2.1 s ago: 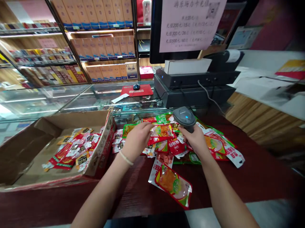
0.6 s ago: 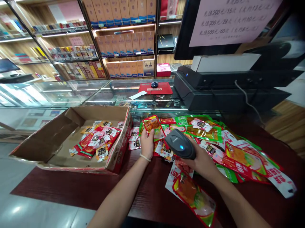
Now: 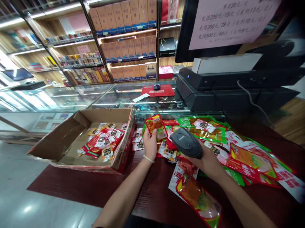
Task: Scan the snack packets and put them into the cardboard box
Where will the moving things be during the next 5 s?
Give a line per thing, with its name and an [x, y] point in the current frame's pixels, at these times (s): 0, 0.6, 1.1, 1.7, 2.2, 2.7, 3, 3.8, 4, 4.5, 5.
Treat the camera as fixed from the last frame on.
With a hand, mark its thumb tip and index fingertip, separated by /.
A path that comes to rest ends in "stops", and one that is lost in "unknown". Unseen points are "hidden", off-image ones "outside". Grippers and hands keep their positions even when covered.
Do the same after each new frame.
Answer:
black barcode scanner: [186, 142] [197, 135] [205, 129] [201, 132] [178, 149] [178, 149] [185, 143] [198, 133] [215, 125] [222, 125] [187, 140]
red-edged orange snack packet: [156, 127] [99, 134] [91, 148] stops
small white and pink snack packet: hidden [174, 138] [178, 140] [158, 133] [154, 128] [154, 129] [148, 126] [84, 134] stops
long red snack packet: hidden [183, 142] [183, 142] [183, 142] [183, 142] [183, 142] [183, 142] [183, 142] [183, 142] [180, 134] [158, 128]
left hand: [156, 129]/[155, 126] [104, 133]/[103, 123] [176, 145]/[179, 135] [160, 133]/[162, 131] [146, 128]/[152, 125] [149, 128]/[152, 126] [154, 128]/[150, 122] [136, 134]/[138, 126] [184, 148]/[184, 136] [173, 138]/[174, 133] [160, 134]/[157, 128]
right hand: [185, 154]/[184, 140] [192, 144]/[191, 134] [199, 138]/[200, 130] [196, 142]/[197, 131] [182, 161]/[177, 144] [182, 161]/[177, 145] [183, 154]/[181, 141] [194, 142]/[196, 131] [208, 135]/[211, 130] [211, 134]/[214, 134] [185, 151]/[185, 138]

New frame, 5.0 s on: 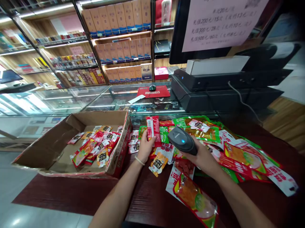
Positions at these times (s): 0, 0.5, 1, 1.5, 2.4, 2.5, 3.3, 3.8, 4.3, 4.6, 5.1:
black barcode scanner: [182, 140] [181, 142] [185, 140] [185, 138] [185, 136] [185, 136] [179, 144] [178, 146] [183, 140] [183, 139] [191, 134]
long red snack packet: [153, 129] [158, 130] [158, 126] [89, 138] [79, 144] stops
small yellow snack packet: [158, 163] [158, 163] [158, 163] [158, 163] [160, 162] [159, 159] [153, 131] [154, 131] [134, 129] [112, 134] [83, 141]
left hand: [156, 136]/[152, 129] [157, 137]/[156, 133] [153, 133]/[153, 126] [92, 140]/[91, 130] [161, 168]/[161, 161] [157, 163]/[160, 160] [156, 134]/[152, 128] [156, 135]/[152, 128] [132, 138]/[129, 123] [90, 136]/[87, 123] [150, 141]/[155, 130]
right hand: [181, 151]/[181, 139] [181, 154]/[179, 139] [182, 150]/[182, 139] [181, 148]/[181, 136] [183, 148]/[183, 135] [183, 147]/[183, 135] [179, 156]/[178, 141] [179, 158]/[176, 143] [182, 151]/[181, 138] [181, 151]/[181, 138] [187, 145]/[188, 131]

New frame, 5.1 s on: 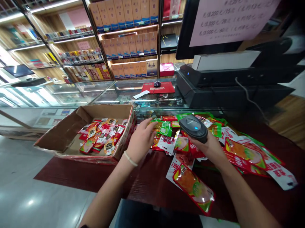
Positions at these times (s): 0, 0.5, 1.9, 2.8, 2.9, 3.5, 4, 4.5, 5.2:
black barcode scanner: [193, 127] [196, 126] [206, 123] [184, 137] [184, 137] [187, 133] [186, 133] [197, 126] [192, 129]
green snack packet: [160, 127] [158, 129] [158, 119] [148, 121] [149, 122] [120, 120] [94, 127] stops
long red snack packet: hidden hidden [162, 135] [162, 135] [162, 135] [162, 135] [162, 135] [169, 135] [151, 122]
left hand: [154, 132]/[158, 123] [159, 134]/[164, 125] [163, 123]/[162, 118] [147, 121]/[146, 120] [146, 121]/[146, 120] [126, 126]/[122, 115] [110, 126]/[109, 117] [169, 143]/[173, 130] [149, 120]/[154, 119]
right hand: [188, 137]/[191, 125] [192, 135]/[193, 125] [197, 130]/[202, 121] [183, 148]/[181, 134] [183, 148]/[181, 134] [185, 141]/[184, 131] [183, 141]/[184, 129] [192, 134]/[193, 124] [189, 138]/[190, 126]

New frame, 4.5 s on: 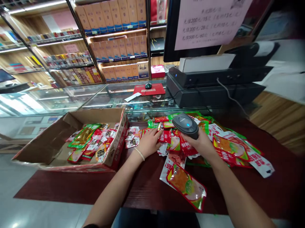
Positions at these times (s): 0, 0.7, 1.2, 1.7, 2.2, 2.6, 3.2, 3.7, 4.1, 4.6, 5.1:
black barcode scanner: [185, 125] [181, 128] [173, 136] [176, 134] [176, 132] [175, 132] [178, 131] [179, 131] [176, 131] [170, 139] [176, 132]
long red snack packet: [161, 136] [142, 125] [144, 124] [143, 119] [85, 116] [88, 125] [93, 138] stops
small pink snack packet: [133, 132] [133, 132] [133, 132] [133, 132] [133, 132] [133, 132] [134, 131] [141, 127] [145, 129] stops
left hand: [162, 144]/[165, 131] [140, 123]/[145, 121] [145, 126]/[143, 128] [144, 122]/[142, 120] [80, 126]/[79, 117] [99, 131]/[103, 122] [138, 138]/[138, 131] [142, 129]/[140, 121] [145, 128]/[144, 126] [144, 129]/[144, 128] [145, 134]/[149, 127]
right hand: [181, 134]/[182, 123] [178, 137]/[180, 125] [174, 146]/[173, 133] [177, 144]/[176, 133] [174, 141]/[175, 131] [174, 142]/[175, 133] [176, 141]/[175, 130] [176, 141]/[176, 129] [175, 141]/[178, 128] [171, 149]/[168, 136] [174, 140]/[173, 133]

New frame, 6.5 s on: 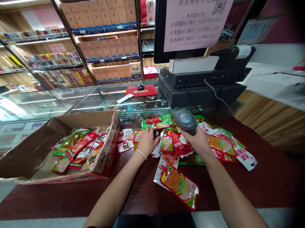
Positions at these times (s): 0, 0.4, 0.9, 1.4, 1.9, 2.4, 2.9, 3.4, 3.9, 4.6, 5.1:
black barcode scanner: [185, 120] [181, 123] [173, 128] [166, 135] [171, 130] [170, 131] [177, 125] [182, 122] [182, 122] [170, 130] [164, 139]
white and dark red snack packet: [157, 139] [150, 141] [142, 134] [143, 134] [128, 119] [52, 150] stops
red-edged orange snack packet: [180, 186] [180, 186] [180, 186] [180, 186] [180, 186] [180, 186] [180, 186] [183, 186] [147, 133] [134, 133] [137, 128]
left hand: [160, 137]/[155, 131] [154, 141]/[148, 135] [142, 134]/[143, 131] [142, 134]/[143, 133] [124, 129]/[126, 119] [73, 138]/[74, 130] [154, 155]/[157, 145] [186, 195]/[188, 174] [147, 131]/[142, 124] [130, 130]/[138, 127] [136, 129]/[137, 129]
right hand: [180, 130]/[181, 124] [176, 131]/[178, 124] [171, 138]/[172, 125] [167, 146]/[165, 135] [168, 140]/[168, 132] [167, 140]/[167, 133] [175, 135]/[174, 129] [180, 132]/[180, 128] [178, 132]/[179, 127] [167, 140]/[167, 132] [164, 150]/[162, 135]

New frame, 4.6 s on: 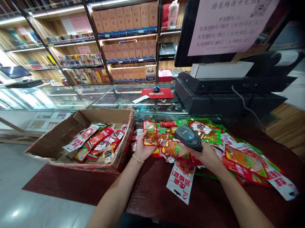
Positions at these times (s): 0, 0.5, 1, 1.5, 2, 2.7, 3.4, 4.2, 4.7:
black barcode scanner: [188, 137] [182, 145] [179, 147] [186, 138] [187, 138] [194, 133] [189, 136] [184, 142] [184, 141]
red-edged orange snack packet: [150, 134] [153, 129] [151, 129] [157, 133] [92, 136] [89, 136] stops
left hand: [147, 130]/[155, 129] [153, 131]/[153, 131] [153, 132]/[150, 132] [156, 142]/[157, 131] [98, 134]/[97, 124] [164, 148]/[164, 136] [151, 129]/[154, 133] [158, 133]/[158, 130] [159, 133]/[158, 129]
right hand: [186, 147]/[185, 138] [181, 157]/[179, 140] [181, 160]/[178, 145] [184, 148]/[183, 140] [184, 147]/[184, 141] [191, 143]/[190, 135] [187, 146]/[187, 138] [183, 152]/[182, 139] [183, 152]/[181, 140]

